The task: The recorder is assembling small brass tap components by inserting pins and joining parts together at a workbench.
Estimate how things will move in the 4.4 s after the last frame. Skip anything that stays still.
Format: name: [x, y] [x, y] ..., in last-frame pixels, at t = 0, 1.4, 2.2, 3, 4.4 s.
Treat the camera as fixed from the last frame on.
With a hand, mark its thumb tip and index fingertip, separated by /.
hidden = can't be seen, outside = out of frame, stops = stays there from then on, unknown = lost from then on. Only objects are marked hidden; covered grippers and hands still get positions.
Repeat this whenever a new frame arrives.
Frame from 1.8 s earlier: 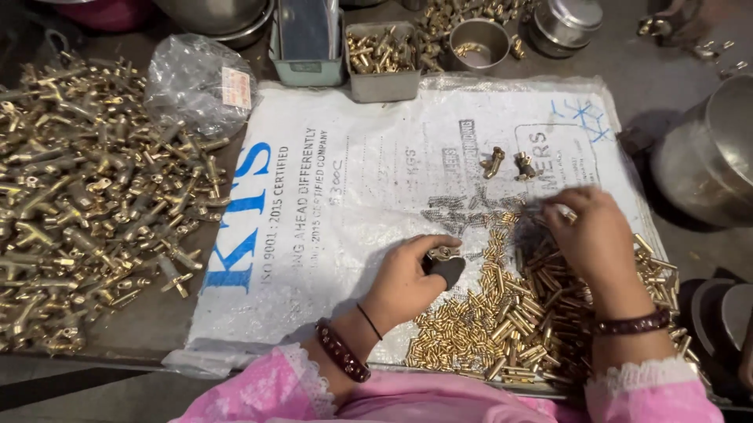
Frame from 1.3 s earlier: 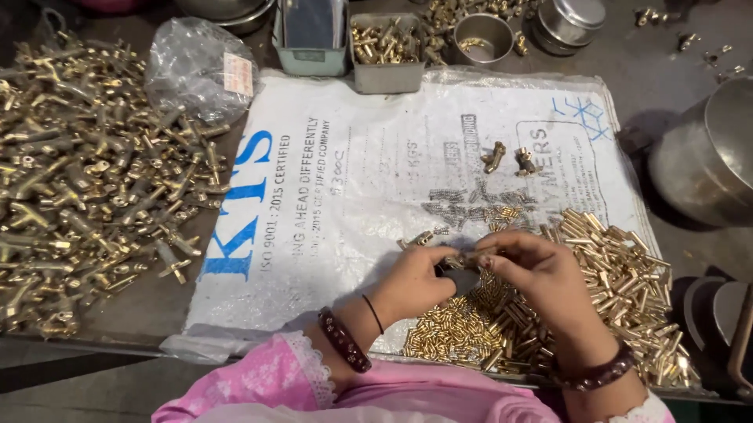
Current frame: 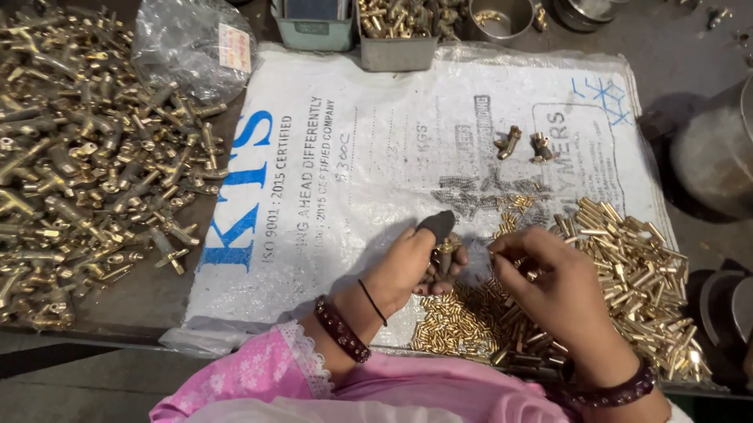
brass tap body: hidden [432, 230] [458, 249] [445, 240] [432, 263]
left hand: [441, 221]/[457, 261] [443, 250]/[453, 208] [446, 272]/[461, 238] [457, 260]/[465, 248] [449, 238]/[458, 252]
right hand: [500, 263]/[499, 249] [471, 237]/[464, 218] [488, 254]/[485, 236] [595, 213]/[596, 202] [488, 287]/[483, 269]

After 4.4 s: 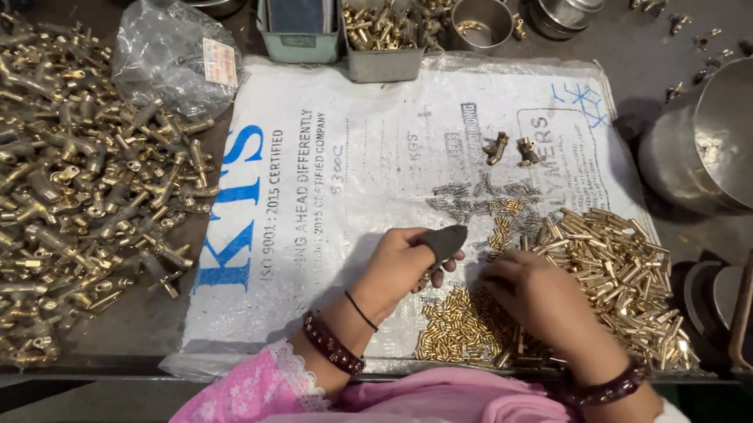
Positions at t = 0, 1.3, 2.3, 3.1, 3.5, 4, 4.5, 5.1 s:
brass tap body: [433, 268] [438, 271] [464, 186] hidden hidden hidden hidden hidden
brass tap body: hidden hidden hidden [438, 244] [450, 252] [463, 261] [469, 259] [458, 269]
brass cylindrical pin: hidden hidden hidden hidden hidden [621, 212] [530, 224] hidden
left hand: [449, 243]/[459, 256] [432, 248]/[441, 249] [437, 243]/[439, 213] [446, 265]/[460, 236] [455, 273]/[474, 251] [469, 277]/[482, 265] [485, 273]/[484, 259] [470, 291]/[475, 287]
right hand: [488, 290]/[482, 271] [458, 270]/[466, 258] [491, 159]/[480, 144] [470, 231]/[467, 218] [493, 249]/[489, 235] [617, 221]/[615, 210] [556, 234]/[536, 213] [486, 276]/[476, 238]

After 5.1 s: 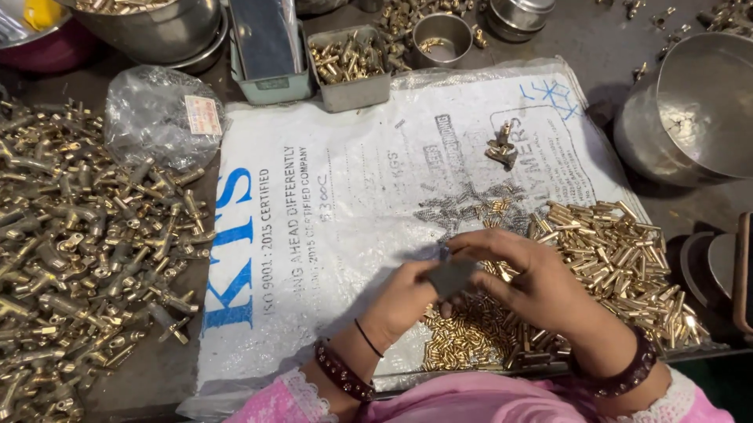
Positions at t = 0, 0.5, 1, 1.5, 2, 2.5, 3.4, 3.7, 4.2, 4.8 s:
brass tap body: [447, 273] [445, 285] [424, 281] [420, 289] [421, 289] [418, 281] [430, 285] [430, 289] [430, 289] hidden
left hand: [461, 292]/[466, 287] [456, 275]/[463, 275] [433, 254]/[449, 259] [428, 248]/[443, 264] [430, 253]/[447, 264] [422, 244]/[441, 260] [429, 258]/[444, 267] [432, 255]/[445, 273] [435, 254]/[448, 273] [447, 277]/[456, 284]
right hand: [469, 277]/[453, 241] [459, 281]/[450, 239] [485, 289]/[486, 275] [451, 279]/[456, 268] [443, 281]/[447, 266] [468, 264]/[464, 252] [443, 286]/[449, 277] [444, 284]/[444, 273] [446, 285]/[451, 275] [511, 147]/[531, 115]

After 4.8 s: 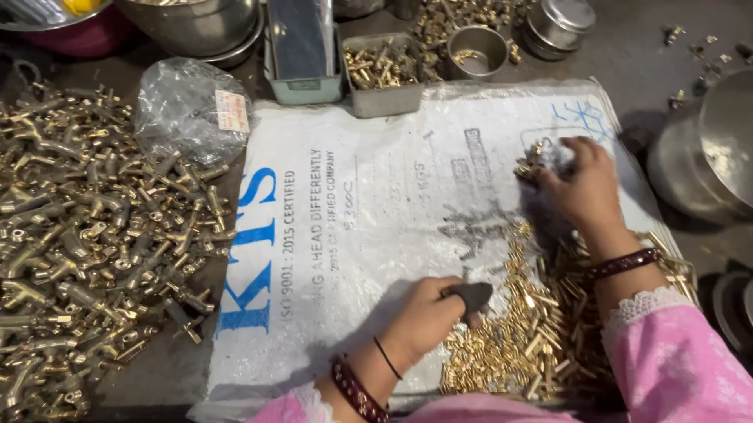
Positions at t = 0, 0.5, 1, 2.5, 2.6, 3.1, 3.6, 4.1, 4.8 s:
brass tap body: [528, 172] [472, 174] [442, 269] stops
brass tap body: [537, 155] [503, 203] [460, 265] stops
brass tap body: hidden hidden hidden [265, 193] [404, 264] [482, 367] [423, 328] [478, 310] [466, 337]
left hand: [472, 302]/[480, 311] [477, 306]/[484, 307] [416, 244]/[429, 237] [280, 220]/[274, 181] [428, 283]/[418, 253] [489, 401]/[498, 368] [440, 351]/[454, 320] [483, 337]/[497, 308] [464, 368]/[483, 337]
right hand: [544, 173]/[567, 142] [466, 183]/[463, 161] [524, 212]/[507, 215] [512, 288]/[512, 272] [527, 292]/[520, 265] [515, 395]/[515, 386] [539, 258]/[542, 245] [542, 266]/[552, 255] [502, 340]/[487, 318]

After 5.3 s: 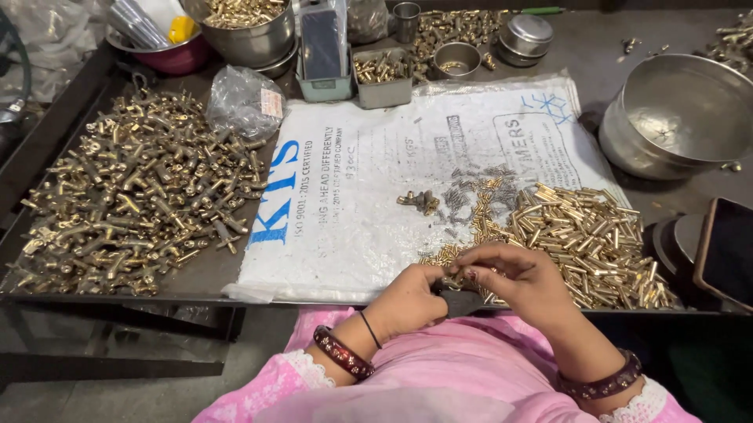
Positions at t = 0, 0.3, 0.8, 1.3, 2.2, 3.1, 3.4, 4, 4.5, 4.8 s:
brass tap body: [412, 201] [412, 201] [412, 201] [412, 201] [419, 204] [418, 194] [432, 214] [417, 202] [438, 219] [443, 230]
brass tap body: [454, 280] [446, 300] [431, 234] [424, 236] hidden hidden hidden hidden hidden hidden
brass cylindrical pin: hidden hidden hidden hidden hidden hidden hidden hidden [499, 191] [457, 230]
left hand: [452, 304]/[465, 294] [457, 275]/[466, 299] [432, 210]/[448, 233] [417, 211]/[436, 230] [416, 210]/[424, 208] [425, 219]/[435, 205] [446, 238]/[454, 218] [433, 225]/[445, 207] [443, 238]/[449, 223] [451, 254]/[465, 239]
right hand: [476, 272]/[464, 261] [489, 279]/[483, 245] [469, 244]/[469, 239] [448, 223]/[443, 209] [490, 225]/[493, 220] [446, 226]/[445, 213] [454, 217]/[451, 206] [526, 207]/[527, 196] [503, 197]/[498, 178] [471, 224]/[467, 214]

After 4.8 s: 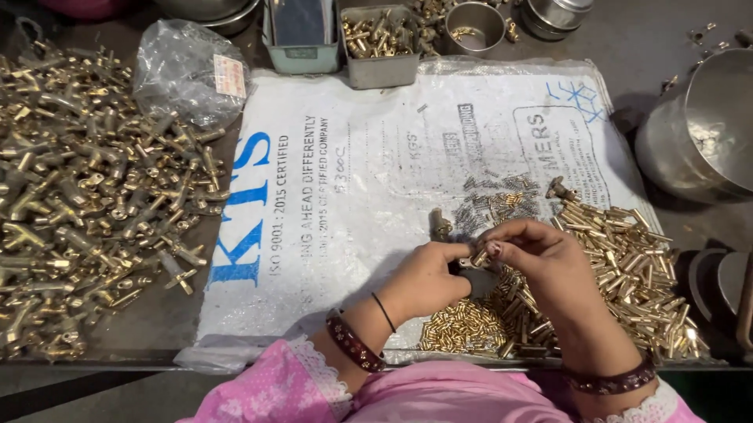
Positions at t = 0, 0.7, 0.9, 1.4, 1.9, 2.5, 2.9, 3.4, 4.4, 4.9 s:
brass tap body: [468, 261] [445, 265] [448, 267] [448, 276] [452, 274] hidden hidden hidden hidden hidden
brass tap body: hidden hidden hidden hidden hidden [446, 242] [438, 238] [450, 247] [472, 248] [466, 247]
left hand: [471, 285]/[485, 263] [459, 241]/[469, 252] [458, 237]/[468, 256] [452, 232]/[464, 257] [463, 242]/[475, 267] [463, 257]/[472, 238] [446, 254]/[456, 227] [461, 266]/[473, 247] [482, 269]/[491, 245] [480, 269]/[483, 244]
right hand: [499, 250]/[493, 237] [484, 277]/[485, 264] [482, 269]/[491, 258] [475, 265]/[474, 250] [475, 273]/[478, 262] [513, 216]/[509, 202] [495, 225]/[493, 214] [518, 215]/[522, 197] [511, 241]/[510, 228] [494, 246]/[493, 245]

